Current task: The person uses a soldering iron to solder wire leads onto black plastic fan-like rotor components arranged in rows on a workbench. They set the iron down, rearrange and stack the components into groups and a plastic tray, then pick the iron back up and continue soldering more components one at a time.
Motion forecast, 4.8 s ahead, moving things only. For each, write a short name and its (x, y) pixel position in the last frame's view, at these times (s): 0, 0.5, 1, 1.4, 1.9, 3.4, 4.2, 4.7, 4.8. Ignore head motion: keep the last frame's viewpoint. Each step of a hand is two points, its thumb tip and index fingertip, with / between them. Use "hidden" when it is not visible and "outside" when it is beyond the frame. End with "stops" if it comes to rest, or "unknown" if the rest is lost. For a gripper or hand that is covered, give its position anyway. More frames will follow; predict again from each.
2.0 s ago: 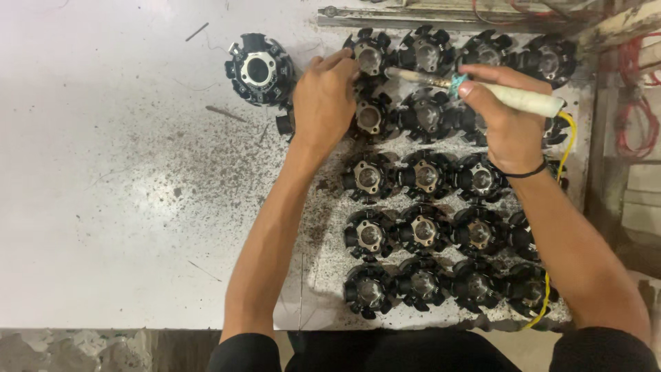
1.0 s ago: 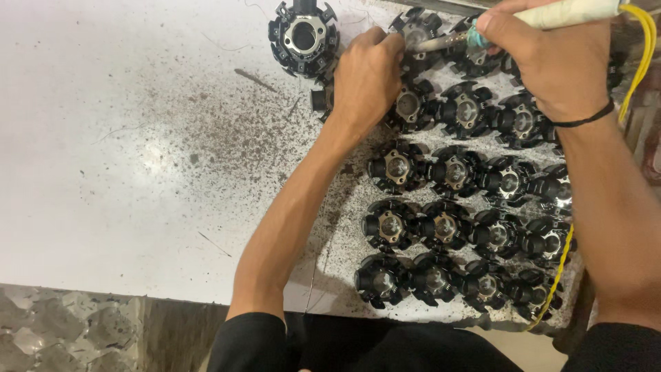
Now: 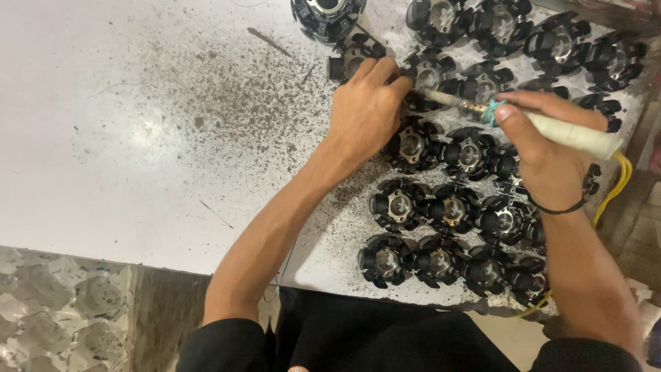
soldering iron with white handle: (513, 119) (522, 97) (493, 206) (492, 208) (497, 188) (473, 279) (450, 343) (453, 348) (454, 347)
thin solder wire: (289, 256) (290, 257) hidden hidden hidden (276, 272) (267, 284) stops
left hand: (390, 99)/(403, 85) (400, 90)/(410, 76) (365, 155)/(386, 145) (379, 170)/(396, 152) (388, 156)/(393, 148) (375, 226)/(387, 213) (351, 281)/(370, 270) (360, 281)/(376, 268) (360, 280)/(377, 266)
right hand: (503, 110)/(505, 101) (512, 92)/(510, 91) (482, 202)/(488, 187) (477, 198)/(485, 183) (478, 176)/(485, 163) (452, 267)/(464, 249) (439, 338)/(444, 315) (433, 332)/(443, 315) (434, 332)/(444, 315)

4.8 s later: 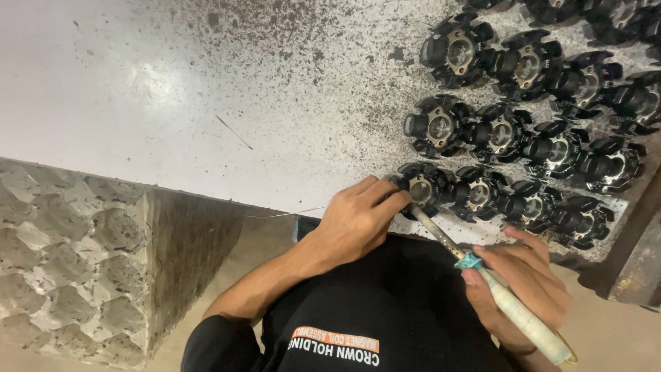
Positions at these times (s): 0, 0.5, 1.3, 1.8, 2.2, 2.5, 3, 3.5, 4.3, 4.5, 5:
soldering iron with white handle: (490, 281) (533, 212) (602, 179) (599, 183) (603, 189) (605, 199) (599, 196) (596, 199) (580, 197) (574, 194) (574, 199)
thin solder wire: (289, 213) (461, 211) (480, 208) (485, 212) (488, 214) (486, 222) (484, 220) (482, 223) (481, 222) (476, 221) (474, 225)
left hand: (386, 214)/(407, 197) (428, 212)/(453, 198) outside outside outside outside outside outside (386, 18)/outside outside outside
right hand: (467, 267)/(479, 249) (539, 241)/(536, 203) (557, 189)/(585, 188) (549, 194)/(581, 192) (554, 200)/(584, 199) (552, 206)/(583, 206) (546, 201)/(577, 204) (543, 204)/(574, 204) (534, 207)/(565, 205) (526, 204)/(557, 203) (527, 211)/(558, 205)

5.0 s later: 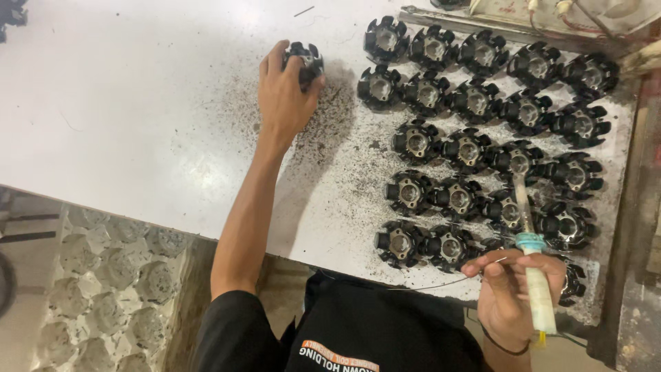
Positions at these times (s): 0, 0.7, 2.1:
soldering iron with white handle: (532, 254) (523, 252) (511, 254)
thin solder wire: (454, 281) (450, 281) (438, 280)
black fan-like rotor: (302, 63) (370, 138) (371, 141)
left hand: (325, 85)/(306, 75) (369, 170)/(366, 140) (375, 110)/(379, 89)
right hand: (496, 267)/(522, 261) (489, 265)/(514, 260) (472, 268)/(500, 259)

